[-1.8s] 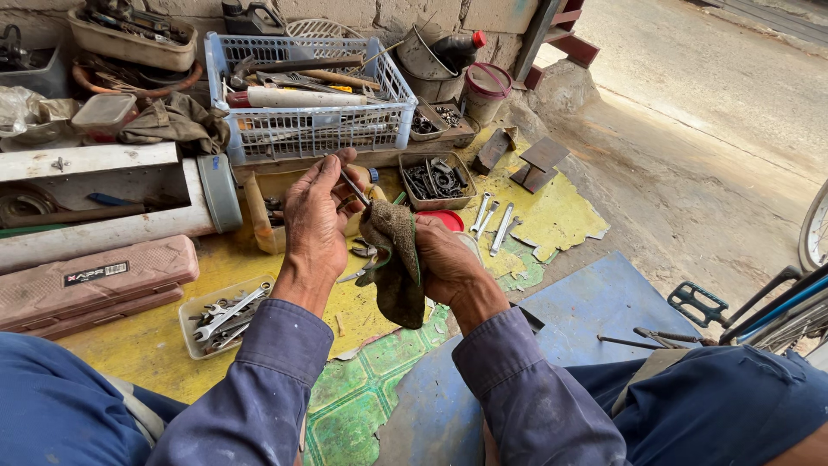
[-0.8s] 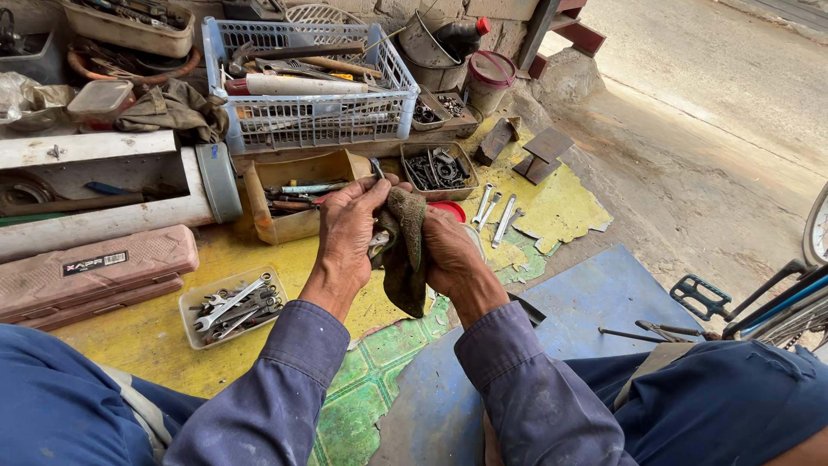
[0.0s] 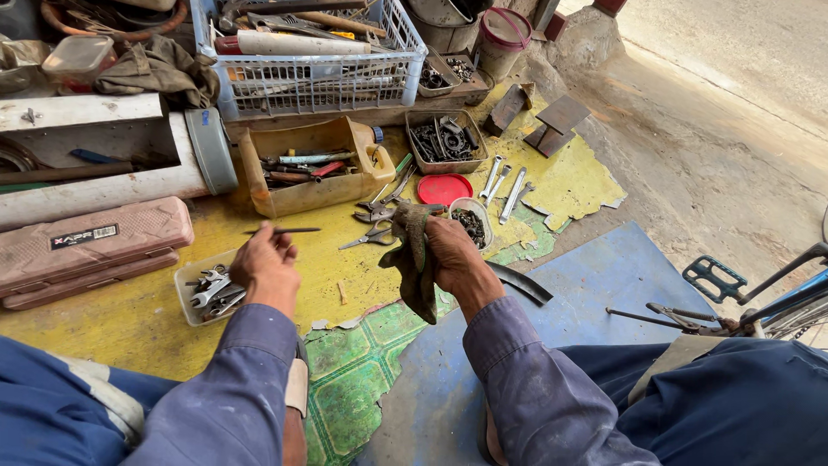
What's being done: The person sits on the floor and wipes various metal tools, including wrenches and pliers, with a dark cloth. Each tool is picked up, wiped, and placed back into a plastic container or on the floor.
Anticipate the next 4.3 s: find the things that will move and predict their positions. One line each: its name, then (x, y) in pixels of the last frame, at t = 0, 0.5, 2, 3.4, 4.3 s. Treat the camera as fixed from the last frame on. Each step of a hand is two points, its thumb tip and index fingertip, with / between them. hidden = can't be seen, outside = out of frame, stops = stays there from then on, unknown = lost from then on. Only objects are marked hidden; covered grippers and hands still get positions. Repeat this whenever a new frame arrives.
dark olive cloth: (414, 256) (441, 273) (407, 255) (370, 264) (393, 282)
thin metal rod tool: (283, 230) (207, 275) hidden hidden hidden
small silver metal key tool: hidden (410, 235) hidden (350, 236) hidden
left hand: (265, 225)/(267, 232) (209, 272)/(222, 277) (289, 237)/(294, 238) (348, 244)/(350, 233) (327, 269)/(325, 269)
right hand: (409, 213)/(401, 220) (443, 240)/(440, 244) (408, 247)/(417, 238) (366, 237)/(359, 243) (405, 255)/(394, 258)

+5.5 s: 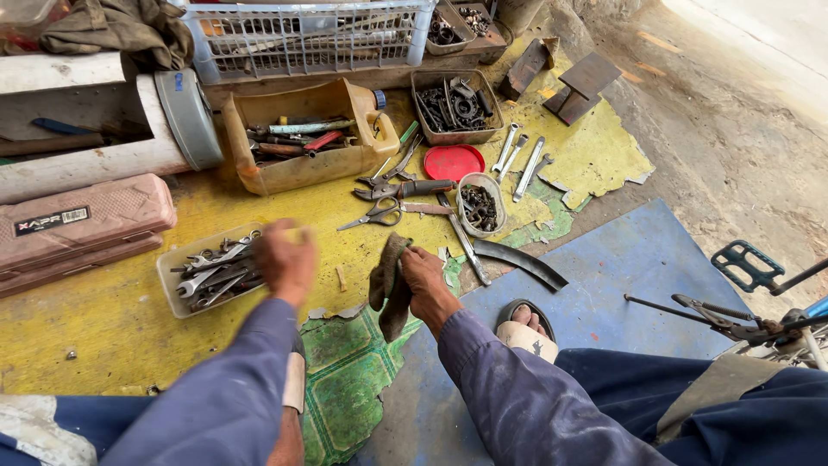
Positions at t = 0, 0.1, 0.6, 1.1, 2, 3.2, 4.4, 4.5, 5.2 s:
dark olive cloth: (389, 285) (385, 281) (412, 273) (422, 226) (399, 246) (452, 193) (421, 219) (438, 227) (435, 228)
dark-handled scissors: (369, 217) (369, 217) (369, 217) (369, 217) (379, 236) (365, 140) hidden hidden (417, 164)
left hand: (308, 229)/(292, 224) (363, 228)/(359, 233) (395, 251)/(390, 266) (385, 257)/(383, 267) (379, 267)/(378, 276) (367, 159)/(373, 187) (408, 240)/(397, 209) (417, 255)/(410, 204) (399, 198)/(391, 200)
right hand: (402, 248)/(395, 250) (396, 247)/(389, 246) (423, 244)/(414, 242) (424, 203)/(423, 213) (400, 250)/(408, 224) (486, 157)/(465, 157) (414, 167)/(413, 174) (424, 165)/(425, 172) (448, 164)/(431, 169)

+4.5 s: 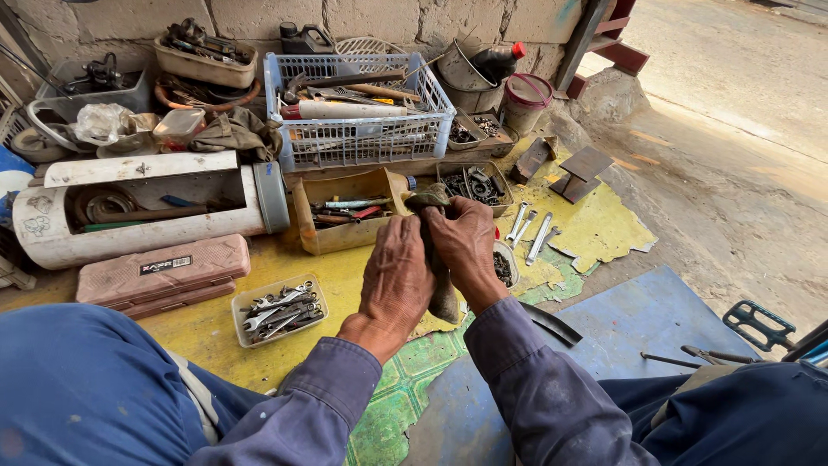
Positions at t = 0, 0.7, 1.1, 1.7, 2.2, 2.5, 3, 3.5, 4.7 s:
dark olive cloth: (437, 246) (436, 248) (434, 248) (429, 247) (423, 248) (432, 252) (429, 257) (417, 263) (392, 271)
dark-handled scissors: hidden (422, 206) (423, 205) (415, 206) (412, 204) (414, 208) (407, 237) (403, 213) (385, 217)
left hand: (421, 259)/(416, 225) (410, 222)/(406, 226) (419, 226)/(416, 233) (408, 224)/(409, 228) (404, 218)/(404, 225) (397, 214)/(401, 231) (390, 206)/(407, 246) (364, 200)/(386, 244) (375, 220)/(381, 234)
right hand: (426, 205)/(428, 211) (442, 205)/(433, 210) (430, 210)/(424, 220) (425, 217)/(420, 223) (420, 218)/(410, 222) (433, 210)/(423, 216) (419, 215)/(412, 225) (413, 203)/(396, 229) (397, 226)/(388, 235)

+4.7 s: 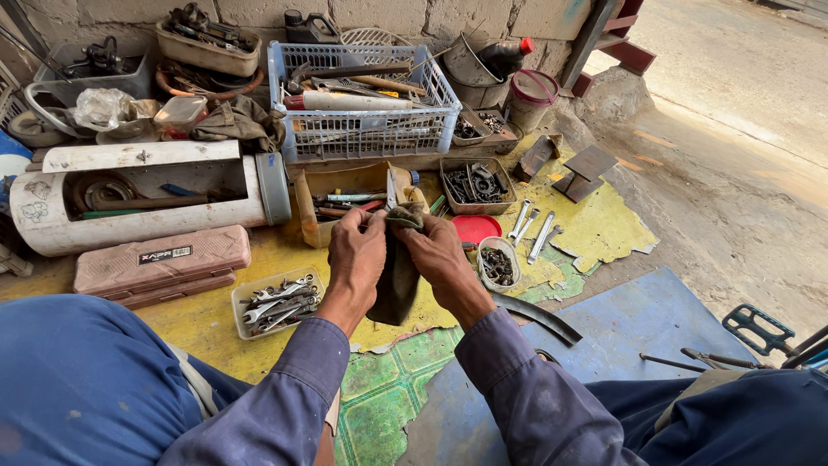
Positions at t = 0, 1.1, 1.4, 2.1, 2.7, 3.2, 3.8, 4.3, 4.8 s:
dark olive cloth: (396, 265) (427, 246) (433, 246) (418, 262) (419, 267) (421, 270) (385, 276) (378, 274) (374, 284)
dark-handled scissors: (391, 210) (396, 242) (419, 257) (389, 223) (394, 219) (375, 212) (381, 209) (358, 206) (358, 205)
left hand: (379, 212)/(384, 227) (397, 219)/(400, 232) (416, 240)/(413, 255) (388, 213)/(394, 223) (400, 219)/(402, 226) (368, 201)/(367, 203) (369, 204)/(373, 203) (339, 193)/(343, 188) (343, 198)/(348, 192)
right hand: (401, 220)/(392, 228) (446, 193)/(432, 201) (440, 210)/(436, 205) (418, 219)/(403, 229) (429, 217)/(412, 221) (422, 216)/(408, 221) (401, 224)/(377, 231) (393, 230)/(369, 235) (386, 234)/(364, 239)

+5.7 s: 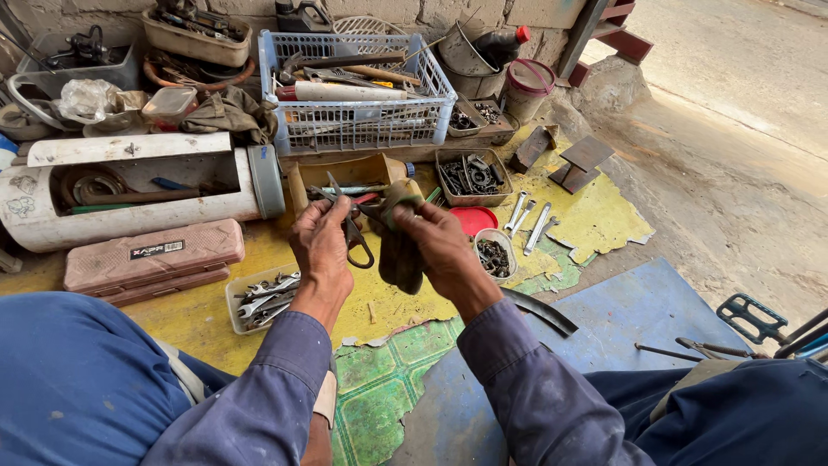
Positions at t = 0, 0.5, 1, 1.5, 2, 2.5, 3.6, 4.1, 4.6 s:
dark olive cloth: (401, 239) (403, 273) (399, 278) (404, 281) (402, 284) stops
dark-handled scissors: (345, 211) (365, 227) (356, 250) (284, 286) (273, 294) (275, 282) (273, 277) (231, 288) (212, 289)
clear plastic container of wrenches: (267, 299) (267, 299) (267, 299) (267, 299) (267, 299) (267, 299) (275, 295) (234, 306) (211, 309)
left hand: (347, 196)/(347, 201) (371, 219)/(377, 231) (346, 242)/(353, 244) (272, 291)/(280, 290) (267, 300)/(275, 300) (264, 295)/(273, 298) (268, 316)/(281, 322) (260, 321)/(270, 326) (267, 318)/(274, 322)
right hand: (404, 207)/(395, 206) (396, 233)/(388, 238) (388, 245)/(387, 254) (403, 245)/(399, 259) (401, 251)/(396, 265) (396, 254)/(393, 267) (391, 259)/(390, 273) stops

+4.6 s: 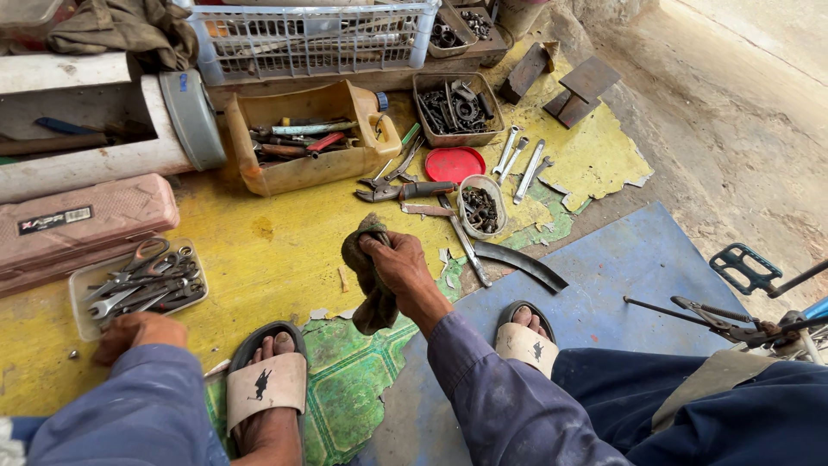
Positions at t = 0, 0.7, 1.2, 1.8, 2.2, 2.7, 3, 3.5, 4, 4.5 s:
dark olive cloth: (369, 272) (360, 267) (364, 221) (408, 240) (397, 240) (404, 224) (410, 221) (406, 230) stops
small metal nut: (74, 353) hidden hidden hidden hidden hidden (376, 157) (377, 164) hidden hidden
left hand: (210, 297)/(220, 300) (265, 283)/(269, 285) (332, 181)/(334, 178) (364, 199)/(373, 194) (349, 195)/(357, 194) (364, 180)/(374, 175) (369, 177)/(374, 163) (378, 182)/(374, 168) (383, 191)/(378, 176) (393, 202)/(390, 186)
right hand: (362, 236)/(363, 253) (358, 235)/(355, 249) (360, 201)/(353, 192) (396, 210)/(394, 206) (381, 213)/(376, 198) (399, 189)/(394, 176) (408, 184)/(400, 166) (410, 186)/(396, 173) stops

